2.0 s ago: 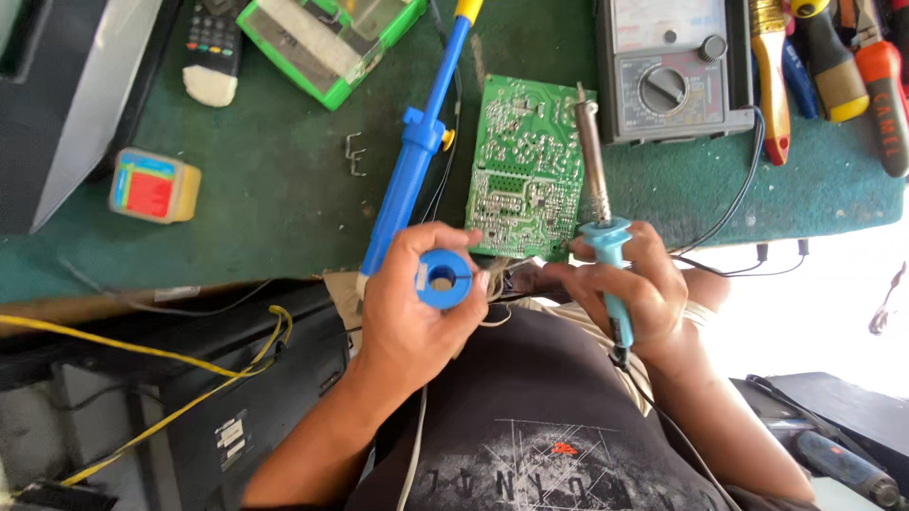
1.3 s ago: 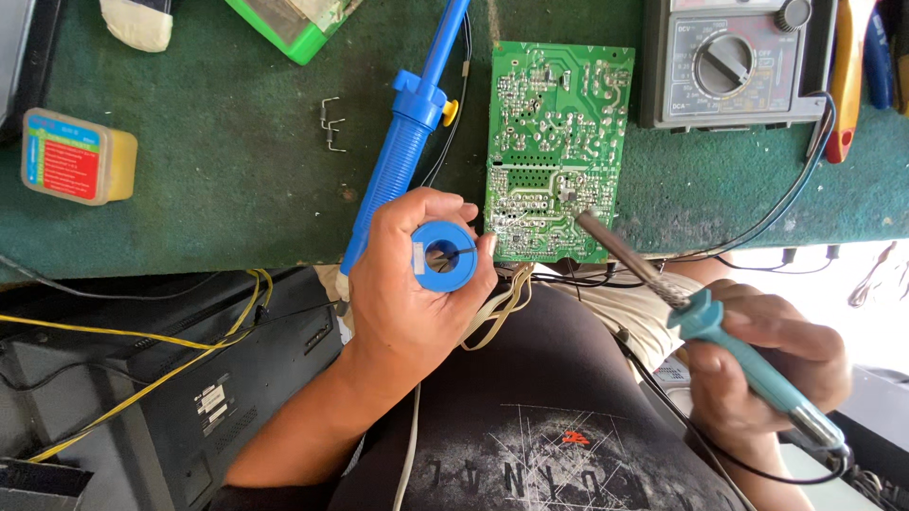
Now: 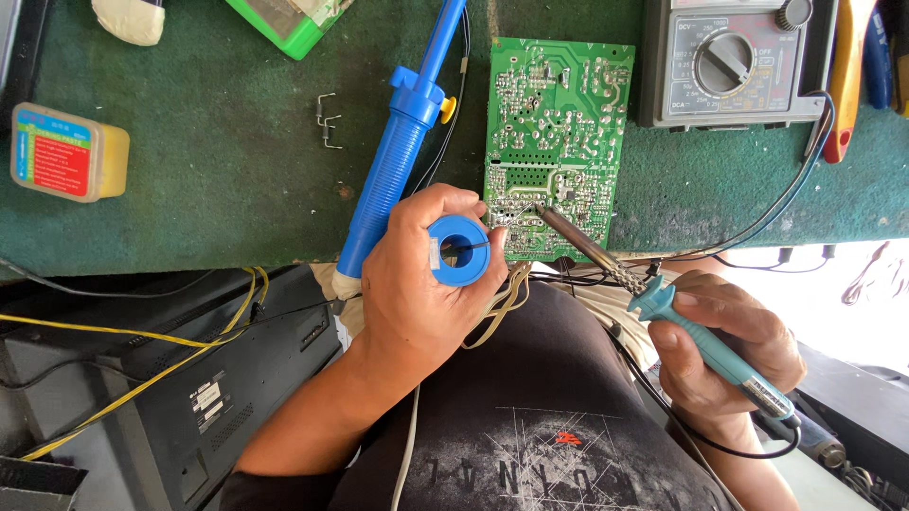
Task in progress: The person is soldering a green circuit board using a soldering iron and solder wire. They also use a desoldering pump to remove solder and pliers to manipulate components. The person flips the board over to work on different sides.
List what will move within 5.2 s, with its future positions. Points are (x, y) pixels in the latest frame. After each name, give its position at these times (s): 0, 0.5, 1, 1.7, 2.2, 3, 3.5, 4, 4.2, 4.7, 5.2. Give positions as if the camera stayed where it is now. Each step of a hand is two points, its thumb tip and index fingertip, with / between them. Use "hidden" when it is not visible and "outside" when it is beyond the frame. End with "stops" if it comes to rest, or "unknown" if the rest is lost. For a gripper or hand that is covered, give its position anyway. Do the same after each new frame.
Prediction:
teal soldering iron: (653, 299) (653, 299) (653, 300) (655, 298) (652, 292) (658, 301) (653, 301) (653, 301) (653, 302) (727, 313) (906, 358)
blue solder wire spool: (457, 251) (462, 248) (457, 249) (189, 144) stops
blue and yellow desoldering pump: (415, 102) (415, 102) (415, 102) (415, 102) (395, 75) (376, 178) (477, 172) (510, 171) (507, 171) (560, 194) (561, 374)
left hand: (502, 235)/(465, 201) (506, 231)/(472, 197) (502, 232)/(464, 193) (236, 142)/(135, 104) (399, 162)/(356, 93) (376, 437)/(455, 111) (578, 411)/(553, 98) (612, 413)/(598, 113) (609, 407)/(598, 110) (681, 389)/(649, 160) (602, 488)/(561, 354)
right hand: (666, 325)/(688, 305) (663, 328)/(686, 305) (665, 329)/(686, 304) (665, 325)/(689, 300) (661, 314)/(689, 297) (662, 322)/(689, 307) (653, 323)/(680, 308) (653, 324)/(681, 308) (655, 324)/(682, 310) (739, 336)/(762, 324) outside

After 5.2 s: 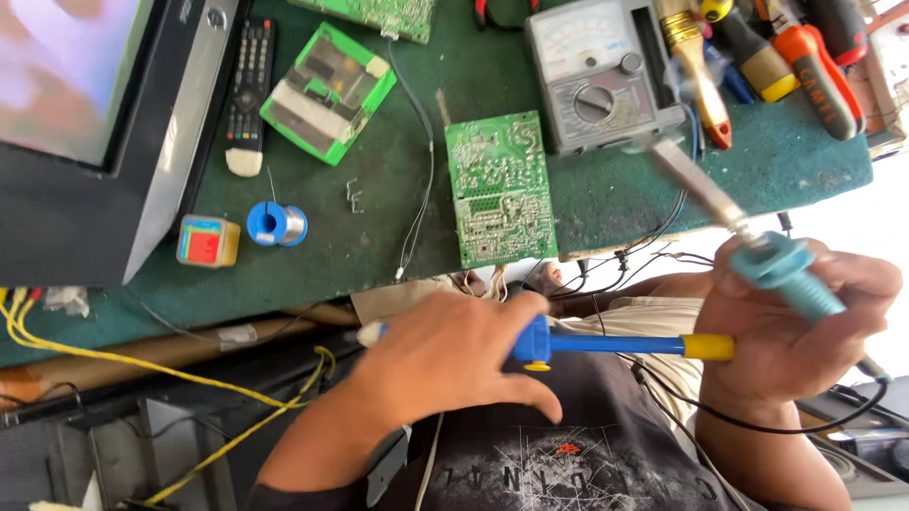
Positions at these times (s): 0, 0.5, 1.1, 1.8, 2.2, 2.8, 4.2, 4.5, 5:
teal soldering iron: (771, 261) (681, 276) (743, 256) (604, 290) (596, 284) (593, 284) (590, 283) (592, 281) (584, 281)
blue solder wire spool: (277, 224) (277, 224) (281, 223) (447, 281) (453, 278) (456, 277) (339, 246) (284, 242) (286, 244)
blue and yellow desoldering pump: (530, 341) (586, 343) (250, 233) (405, 278) (411, 274) (415, 271) (286, 263) (241, 253) (302, 239)
left hand: (560, 411)/(522, 320) (592, 429)/(558, 326) (310, 237)/(241, 228) (454, 303)/(415, 261) (461, 298)/(420, 256) (465, 296)/(425, 257) (351, 258)/(285, 244) (308, 245)/(230, 240) (280, 317)/(316, 193)
right hand: (870, 320)/(817, 276) (761, 326)/(739, 278) (771, 266)/(769, 265) (622, 304)/(628, 288) (612, 296)/(618, 283) (609, 299)/(616, 285) (605, 302)/(613, 283) (606, 298)/(616, 279) (595, 297)/(608, 281)

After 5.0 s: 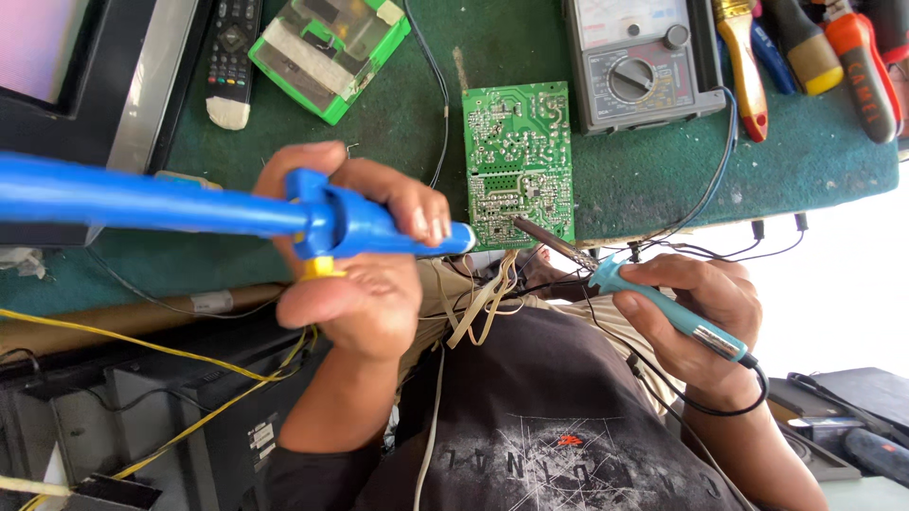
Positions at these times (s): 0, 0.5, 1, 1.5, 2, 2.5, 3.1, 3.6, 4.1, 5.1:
teal soldering iron: (606, 275) (608, 279) (608, 279) (644, 276) (807, 281) (696, 306) (666, 301) (623, 277) (610, 274) (597, 272)
blue and yellow desoldering pump: (321, 220) (426, 183) (450, 181) (476, 195) (482, 272) (632, 369) (436, 221) (437, 232) (438, 229) (437, 217)
left hand: (299, 319)/(336, 164) (426, 251)/(430, 131) (458, 249)/(457, 132) (502, 239)/(483, 151) (521, 356)/(499, 240) (649, 459)/(605, 342) (462, 236)/(435, 198) (463, 239)/(439, 196) (464, 236)/(440, 193) (469, 229)/(440, 190)
right hand: (618, 293)/(632, 278) (619, 298)/(631, 282) (620, 298)/(632, 283) (659, 290)/(669, 278) (894, 351)/(843, 293) (788, 367)/(755, 309) (699, 320)/(702, 299) (641, 304)/(644, 273) (617, 301)/(631, 274) (602, 292)/(617, 275)

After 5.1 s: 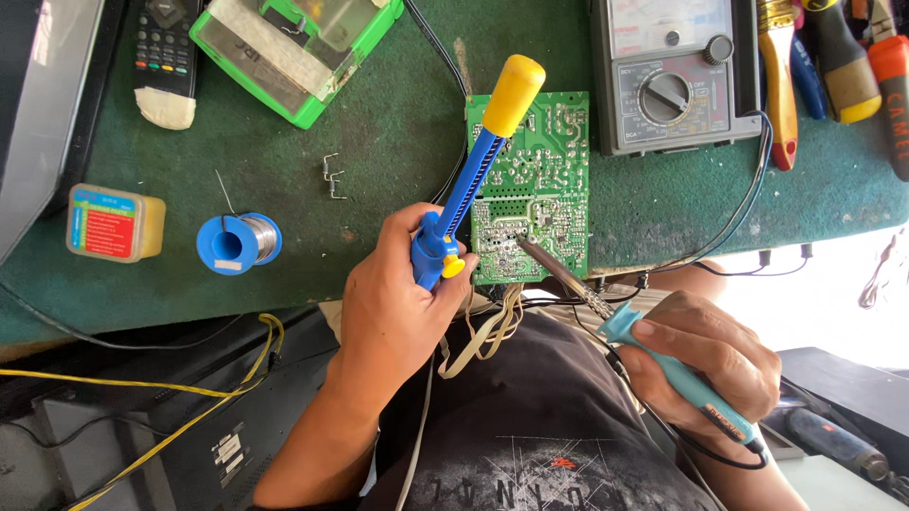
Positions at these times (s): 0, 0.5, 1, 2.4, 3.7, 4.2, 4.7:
teal soldering iron: (619, 325) (625, 325) (628, 323) (659, 344) (767, 332) (649, 327) (676, 281)
blue and yellow desoldering pump: (435, 250) (425, 246) (376, 201) (495, 208) (454, 277) (434, 204) (409, 95)
left hand: (472, 264)/(438, 218) (481, 277)/(436, 223) (361, 419)/(435, 162) (548, 348)/(572, 197) (495, 319)/(456, 260) (440, 244)/(389, 161) (529, 263)/(517, 241)
right hand: (624, 348)/(643, 331) (632, 342)/(649, 329) (639, 337)/(656, 328) (671, 359)/(688, 352) (785, 382)/(806, 349) (666, 356)/(677, 330) (688, 322)/(704, 302)

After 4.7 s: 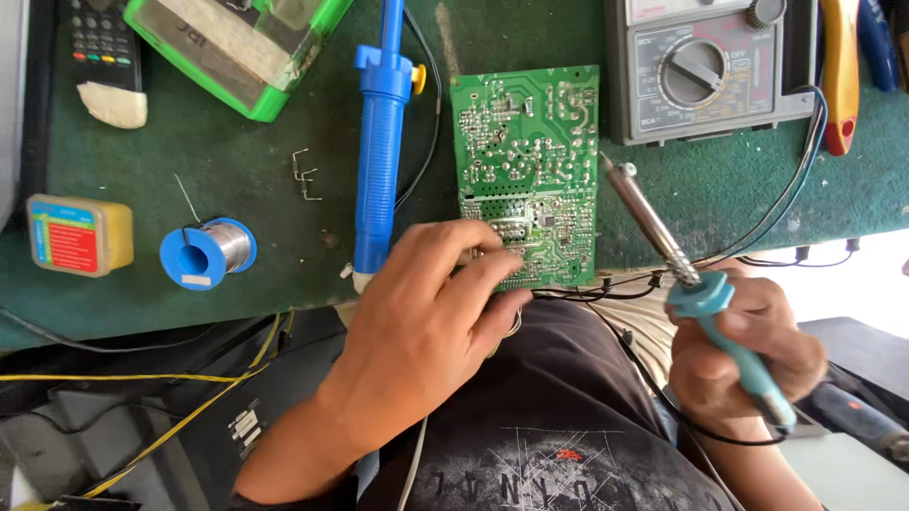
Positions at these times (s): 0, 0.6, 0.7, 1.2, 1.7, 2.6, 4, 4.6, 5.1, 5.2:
teal soldering iron: (700, 295) (694, 309) (706, 308) (772, 304) (844, 330) (824, 322) (748, 298) (743, 306) stops
green circuit board: (527, 179) (520, 178) (523, 177) (519, 176) (544, 229) (608, 210) (582, 229) stops
left hand: (524, 284)/(510, 260) (540, 295)/(527, 251) (538, 294)/(513, 232) (579, 290)/(482, 200) (492, 331)/(543, 243) (529, 299)/(543, 188) (511, 302)/(503, 236) (519, 299)/(515, 234) (518, 301)/(535, 229) (515, 301)/(534, 229)
right hand: (711, 345)/(731, 323) (700, 378)/(726, 338) (720, 375)/(738, 334) (825, 386)/(823, 330) (883, 410)/(897, 355) (857, 388)/(879, 340) (787, 351)/(803, 310) (783, 363)/(803, 320) (780, 361)/(792, 317) (779, 364)/(791, 317)

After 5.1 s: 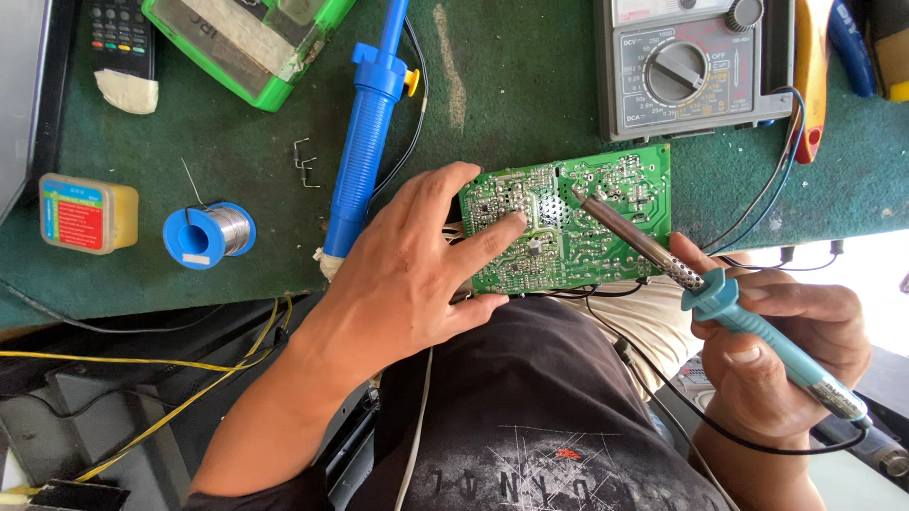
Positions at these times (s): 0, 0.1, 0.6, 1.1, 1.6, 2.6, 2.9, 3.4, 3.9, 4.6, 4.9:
teal soldering iron: (710, 295) (709, 297) (684, 307) (673, 308) (665, 307) (661, 304) (660, 303) (690, 298) (694, 303) (698, 301) (702, 306)
green circuit board: (565, 221) (565, 221) (551, 222) (534, 220) (532, 219) (548, 223) (547, 223) (555, 236) (557, 243) (576, 253) (625, 253)
left hand: (500, 290)/(516, 218) (498, 291)/(514, 218) (501, 284)/(483, 234) (493, 279)/(483, 231) (488, 277)/(489, 234) (492, 283)/(506, 230) (494, 282)/(506, 229) (503, 295)/(505, 230) (494, 321)/(453, 250) (484, 217)/(450, 148) (564, 464)/(579, 435)
right hand: (745, 347)/(760, 308) (744, 349)/(759, 307) (713, 344)/(731, 314) (698, 343)/(715, 317) (689, 342)/(707, 312) (678, 343)/(701, 310) (683, 341)/(707, 308) (720, 336)/(735, 308) (720, 341)/(733, 313) (724, 339)/(737, 311) (732, 341)/(740, 311)

